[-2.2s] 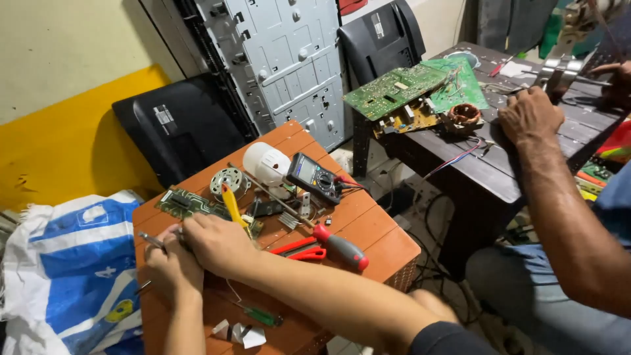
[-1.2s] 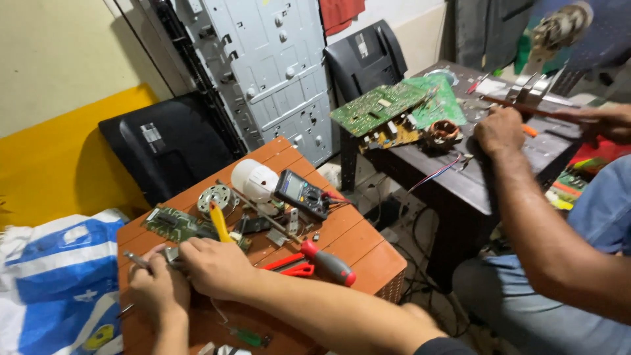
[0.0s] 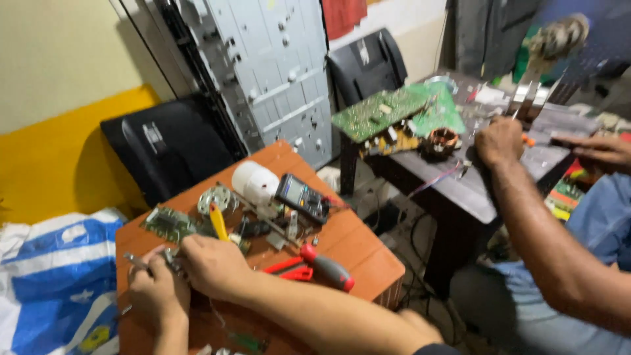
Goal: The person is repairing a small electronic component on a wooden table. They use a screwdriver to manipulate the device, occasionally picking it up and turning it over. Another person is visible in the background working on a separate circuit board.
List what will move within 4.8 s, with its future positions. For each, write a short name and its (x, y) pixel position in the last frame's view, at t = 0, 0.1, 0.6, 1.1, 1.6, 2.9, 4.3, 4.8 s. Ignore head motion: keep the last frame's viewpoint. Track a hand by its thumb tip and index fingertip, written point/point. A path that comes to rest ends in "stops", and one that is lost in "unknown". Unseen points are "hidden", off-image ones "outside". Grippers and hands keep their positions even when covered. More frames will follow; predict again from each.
left hand: (152, 261)/(163, 250) (151, 258)/(162, 247) (155, 259)/(169, 249) (156, 258)/(168, 249) (157, 257)/(168, 249) (166, 261)/(171, 252) (157, 260)/(166, 250) (153, 262)/(158, 251)
right hand: (181, 259)/(191, 254) (179, 247)/(192, 246) (181, 255)/(191, 252) (183, 251)/(191, 249) (179, 243)/(189, 241) (184, 253)/(186, 246) (183, 257)/(188, 250) (191, 229)/(195, 226)

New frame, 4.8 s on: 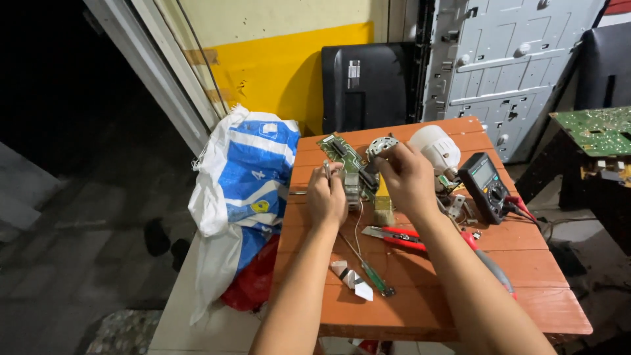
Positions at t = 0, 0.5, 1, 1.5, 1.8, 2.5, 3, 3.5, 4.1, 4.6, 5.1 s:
metal motor rotor with shaft: (351, 188) (346, 190) (352, 188) (355, 189) (355, 191) (340, 211) (341, 199) (347, 205) (339, 203) (336, 196) (337, 192)
left hand: (335, 174)/(341, 167) (336, 173)/(341, 169) (335, 176)/(340, 169) (343, 176)/(342, 176) (343, 176)/(336, 158) (339, 231)/(326, 195) (343, 210)/(334, 180) (359, 220)/(340, 185) (359, 215)/(337, 180) (355, 209)/(333, 176) (354, 207)/(334, 177)
right hand: (379, 161)/(384, 160) (350, 188)/(355, 184) (365, 163)/(368, 161) (357, 167)/(364, 165) (371, 156)/(372, 158) (370, 163)/(369, 160) (345, 184)/(350, 173) (346, 181)/(354, 171) (355, 177)/(362, 178) (356, 179)/(365, 182) (354, 173)/(363, 172)

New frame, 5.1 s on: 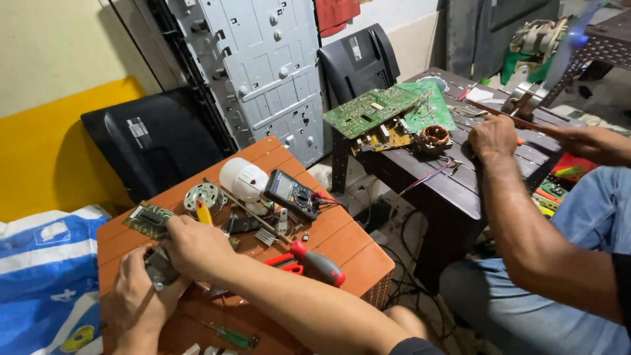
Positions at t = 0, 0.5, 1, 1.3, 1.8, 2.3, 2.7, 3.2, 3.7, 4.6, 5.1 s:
metal motor rotor with shaft: (160, 266) (160, 270) (167, 271) (177, 273) (171, 267) (176, 267) (178, 264) (178, 270) (170, 274) (171, 276) (173, 268)
small piece of gray sandpaper: hidden hidden hidden hidden (183, 232) (176, 243) (177, 237) (169, 227) (159, 218) (149, 227) (165, 243)
left hand: (188, 271)/(148, 252) (191, 272)/(151, 250) (200, 274)/(154, 246) (167, 262)/(154, 246) (204, 275)/(153, 250) (160, 265)/(159, 247) (161, 260)/(158, 245) (203, 292)/(158, 252) (218, 319)/(155, 252) (183, 310)/(156, 252) (164, 259)/(152, 251)
right hand: (162, 241)/(174, 234) (167, 244)/(176, 242) (163, 241)/(180, 238) (172, 244)/(182, 235) (181, 227)/(193, 225) (175, 252)/(187, 243) (175, 245)/(187, 235) (167, 218)/(171, 221) (166, 218)/(163, 214) (181, 236)/(141, 219) (169, 241)/(165, 226)

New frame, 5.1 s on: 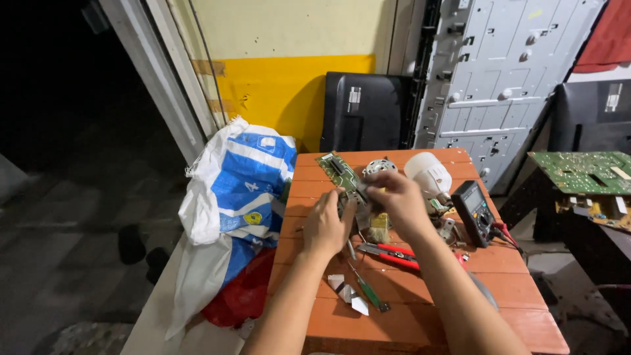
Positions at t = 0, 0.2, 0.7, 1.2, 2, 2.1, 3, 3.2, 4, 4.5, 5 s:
metal motor rotor with shaft: (353, 211) (351, 213) (337, 215) (338, 214) (352, 213) (350, 214) (354, 215) (356, 217) (345, 214) stops
small piece of gray sandpaper: (363, 189) (359, 191) (351, 194) (352, 193) (350, 192) (353, 195) (360, 194) (361, 195) stops
left hand: (354, 201)/(344, 190) (336, 199)/(341, 192) (328, 194)/(328, 192) (328, 192)/(328, 197) (349, 201)/(343, 199) (345, 198)/(341, 198) (349, 198)/(348, 195) (351, 204)/(350, 199) (342, 199)/(343, 193) (345, 202)/(343, 193) (344, 201)/(340, 197)
right hand: (366, 189)/(369, 177) (352, 200)/(360, 179) (352, 198)/(364, 204) (352, 193)/(364, 202) (349, 192)/(361, 195) (348, 198)/(360, 198) (360, 197)/(368, 197) (362, 191)/(368, 195) (361, 197)/(372, 203) (366, 187)/(375, 195) (365, 195)/(372, 200)

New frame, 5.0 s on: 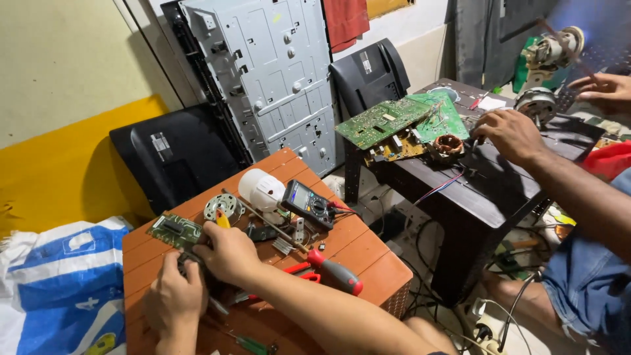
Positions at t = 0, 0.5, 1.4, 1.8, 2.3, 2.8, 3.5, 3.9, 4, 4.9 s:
small piece of gray sandpaper: (197, 247) (198, 247) hidden hidden (188, 252) (195, 255) (196, 252) (197, 254) (193, 253) (192, 260)
left hand: (187, 261)/(184, 258) (189, 262)/(185, 257) (186, 264)/(184, 256) (188, 263)/(185, 257) (181, 266)/(179, 263) (177, 267)/(179, 262) stops
right hand: (197, 247)/(207, 247) (199, 252)/(205, 246) (197, 256)/(202, 249) (205, 255)/(206, 251) (189, 258)/(192, 251) (200, 268)/(200, 260) (198, 254)/(200, 246) (191, 265)/(198, 256) (189, 262)/(195, 253) (197, 267)/(201, 262)

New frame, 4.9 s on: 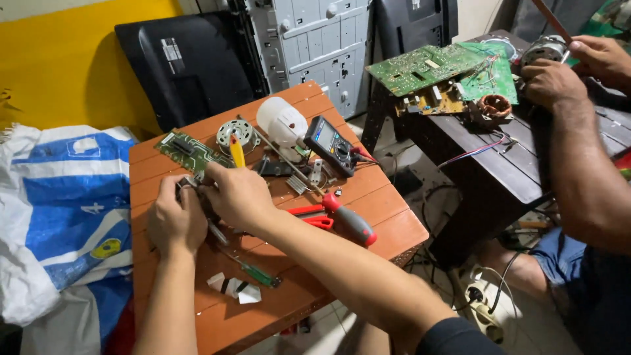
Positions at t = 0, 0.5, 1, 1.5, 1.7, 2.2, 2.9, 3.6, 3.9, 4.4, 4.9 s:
right hand: (206, 188)/(211, 184) (203, 181)/(206, 175) (204, 182)/(212, 174) (207, 185)/(215, 179) (203, 188)/(213, 181) (195, 176)/(207, 176) (201, 186)/(209, 179) (202, 182)/(215, 174) (202, 196)/(205, 183) (199, 173)/(209, 173) (205, 171)/(214, 171)

